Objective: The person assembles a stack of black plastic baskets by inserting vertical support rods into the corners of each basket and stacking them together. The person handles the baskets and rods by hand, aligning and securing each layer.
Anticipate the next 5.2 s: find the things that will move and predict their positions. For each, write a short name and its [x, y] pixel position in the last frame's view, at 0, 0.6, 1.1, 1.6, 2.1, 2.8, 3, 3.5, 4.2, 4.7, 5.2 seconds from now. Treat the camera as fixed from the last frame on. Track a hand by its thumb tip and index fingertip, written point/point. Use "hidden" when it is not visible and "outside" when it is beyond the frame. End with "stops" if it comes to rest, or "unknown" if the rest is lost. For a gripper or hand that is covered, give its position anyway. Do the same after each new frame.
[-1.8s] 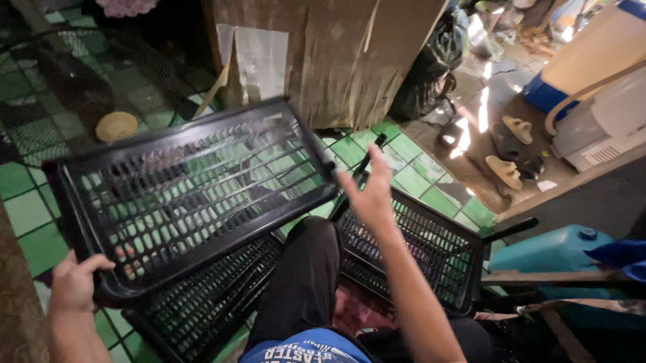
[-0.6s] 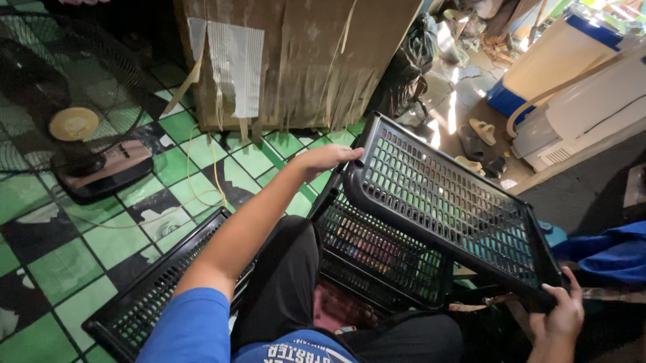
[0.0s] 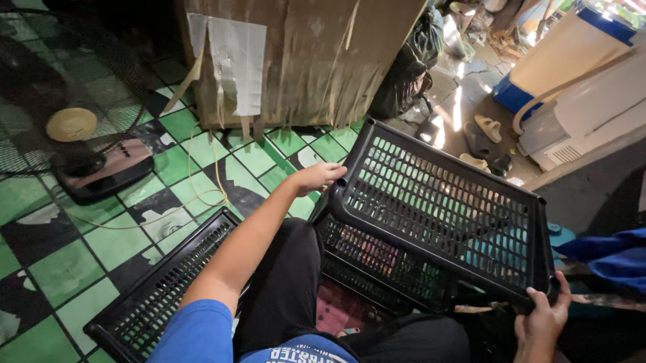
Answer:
black plastic basket: [442, 210] [438, 212] [439, 215] [435, 215] [433, 215] [432, 214] [433, 212] [424, 216] [414, 214] [412, 202] [406, 195]
black two-tier basket rack with rods: [382, 254] [382, 254] [382, 254] [382, 254] [382, 254] [382, 254] [382, 254] [382, 254] [382, 254] [378, 224] [375, 216]
left hand: [344, 170]/[347, 176] [348, 168]/[349, 175] [337, 170]/[345, 188] [336, 173]/[341, 188] [334, 195]/[342, 188] [329, 196]/[339, 190] [327, 193]/[336, 187] [359, 127]/[359, 127] [357, 125]/[358, 134] [337, 122]/[337, 129] [321, 125]/[321, 127]
right hand: [529, 290]/[555, 275] [524, 296]/[554, 280] [528, 299]/[557, 283] [521, 300]/[550, 284] [518, 301]/[548, 285] [516, 300]/[543, 285] [517, 300]/[544, 285] [510, 300]/[539, 283] [497, 295]/[522, 276] [498, 259]/[519, 250] [496, 226]/[511, 220]

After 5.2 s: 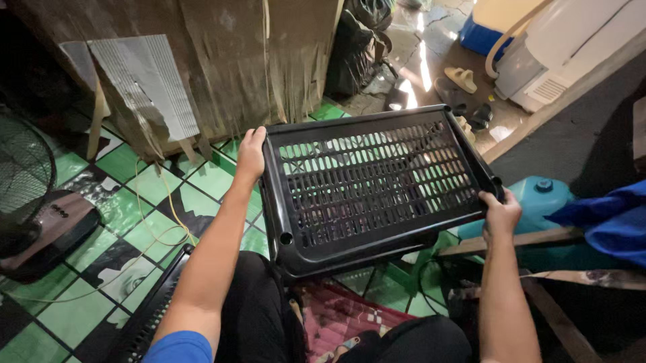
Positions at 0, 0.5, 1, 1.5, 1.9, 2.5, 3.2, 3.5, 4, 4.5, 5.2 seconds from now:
black plastic basket: [376, 184] [378, 185] [379, 181] [356, 168] [357, 160] [362, 144] [389, 143] [385, 150] [383, 144] stops
black two-tier basket rack with rods: [348, 214] [351, 214] [352, 212] [336, 201] [331, 205] [332, 197] [363, 205] [356, 209] stops
left hand: [259, 130]/[262, 130] [263, 131]/[264, 133] [263, 129]/[261, 130] [242, 134]/[246, 141] [255, 163]/[263, 167] [262, 147]/[262, 147] [300, 176]/[317, 174] [305, 190]/[316, 181] [325, 177]/[326, 153] [344, 170]/[333, 138] [354, 159]/[336, 119]
right hand: [483, 193]/[498, 182] [490, 191]/[491, 192] [338, 272]/[356, 261] [337, 245]/[348, 234] [378, 215]/[367, 213] [328, 239]/[330, 233] [420, 242]/[448, 218] [329, 212]/[314, 186] [393, 161]/[401, 126] [392, 183]/[412, 148] [386, 203]/[402, 175]

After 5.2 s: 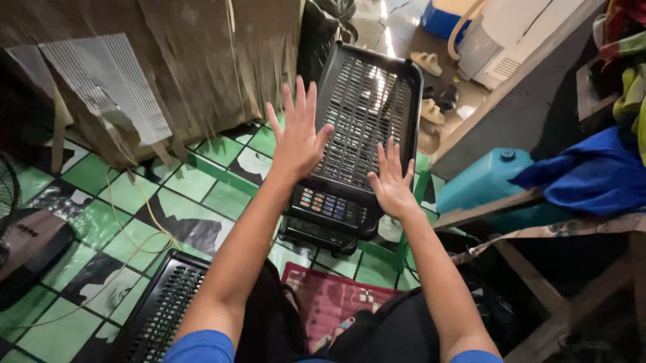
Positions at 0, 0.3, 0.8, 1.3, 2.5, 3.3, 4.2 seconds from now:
black plastic basket: [365, 119] [365, 119] [364, 113] [364, 121] [300, 127] [292, 141] [293, 144]
black two-tier basket rack with rods: [338, 184] [338, 184] [338, 177] [346, 166] [300, 189] [294, 200] [297, 201]
left hand: [334, 129]/[311, 89] [332, 136]/[317, 103] [329, 200]/[289, 182] [314, 209]/[315, 197] [179, 140]/[160, 131] [363, 244]/[377, 189] [363, 243]/[383, 189]
right hand: [368, 172]/[382, 143] [373, 161]/[390, 133] [397, 172]/[389, 172] [353, 178]/[350, 175] [407, 198]/[397, 188] [360, 225]/[362, 213] [356, 227]/[363, 210]

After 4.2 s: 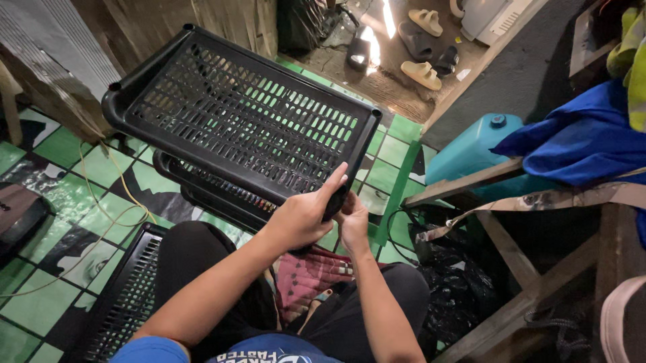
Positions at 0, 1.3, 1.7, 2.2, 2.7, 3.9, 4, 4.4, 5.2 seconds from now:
black plastic basket: [247, 119] [249, 113] [243, 122] [243, 122] [255, 128] [302, 111] [304, 106] [300, 100] [297, 98]
black two-tier basket rack with rods: [252, 176] [258, 171] [251, 181] [251, 181] [257, 188] [307, 164] [307, 158] [300, 154] [298, 156]
left hand: [326, 220]/[340, 164] [409, 193]/[414, 132] [367, 177]/[349, 105] [282, 192]/[232, 160] [264, 185]/[208, 174] [252, 133]/[227, 98] [251, 119]/[232, 87] [326, 183]/[336, 140] [339, 183]/[371, 163]
right hand: [330, 208]/[337, 191] [330, 209]/[327, 196] [388, 187]/[402, 171] [324, 161]/[339, 124] [382, 124]/[380, 121] [409, 170]/[393, 164] [406, 169]/[387, 163] [370, 186]/[374, 167] [358, 188]/[365, 173]

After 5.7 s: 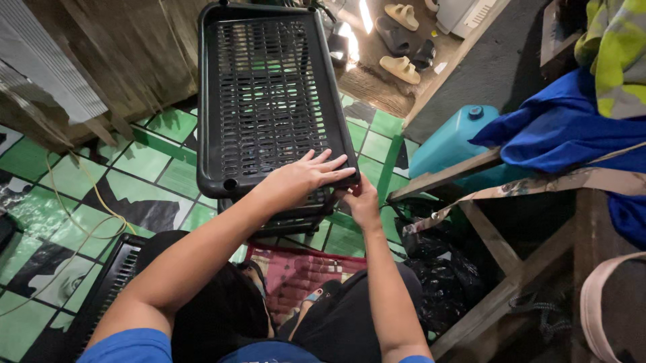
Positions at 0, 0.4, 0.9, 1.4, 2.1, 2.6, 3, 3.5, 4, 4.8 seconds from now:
black plastic basket: [275, 99] [272, 97] [275, 108] [271, 99] [277, 101] [290, 102] [278, 101] [302, 109] [292, 120] [294, 134]
black two-tier basket rack with rods: [278, 159] [273, 156] [273, 162] [273, 162] [273, 162] [273, 162] [273, 162] [287, 166] [281, 181] [279, 191]
left hand: [311, 188]/[354, 166] [310, 189]/[351, 169] [318, 205]/[336, 146] [313, 201]/[325, 145] [231, 158]/[218, 140] [235, 165]/[227, 144] [228, 168]/[253, 176] [300, 190]/[313, 185] [208, 122]/[190, 121] [187, 139]/[170, 119]
right hand: [338, 192]/[345, 170] [338, 194]/[343, 176] [391, 152]/[415, 124] [366, 125]/[387, 92] [211, 149]/[214, 92] [207, 181]/[210, 131] [290, 165]/[341, 134] [401, 149]/[414, 147] [342, 194]/[355, 182] [400, 185]/[398, 171]

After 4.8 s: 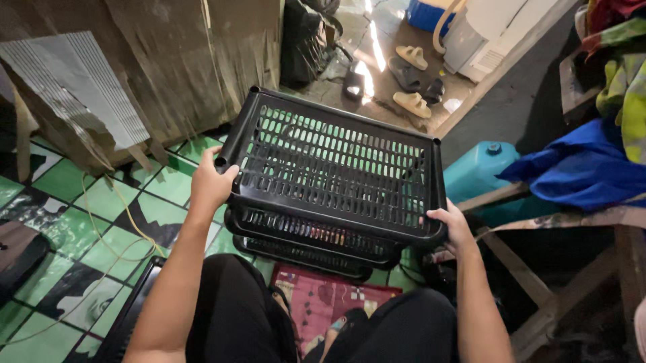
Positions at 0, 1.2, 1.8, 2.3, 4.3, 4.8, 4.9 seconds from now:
dark gray cloth: hidden hidden hidden hidden [614, 73] [334, 165] [296, 197]
left hand: [235, 167]/[219, 148] [268, 147]/[236, 108] [274, 126]/[259, 96] [273, 124]/[263, 103] [254, 145]/[240, 130] [239, 146]/[236, 134] [238, 145]/[236, 132]
right hand: [431, 213]/[427, 200] [424, 199]/[456, 181] [422, 172]/[446, 156] [420, 165]/[444, 151] outside [332, 191]/[335, 161] [318, 212]/[306, 186]

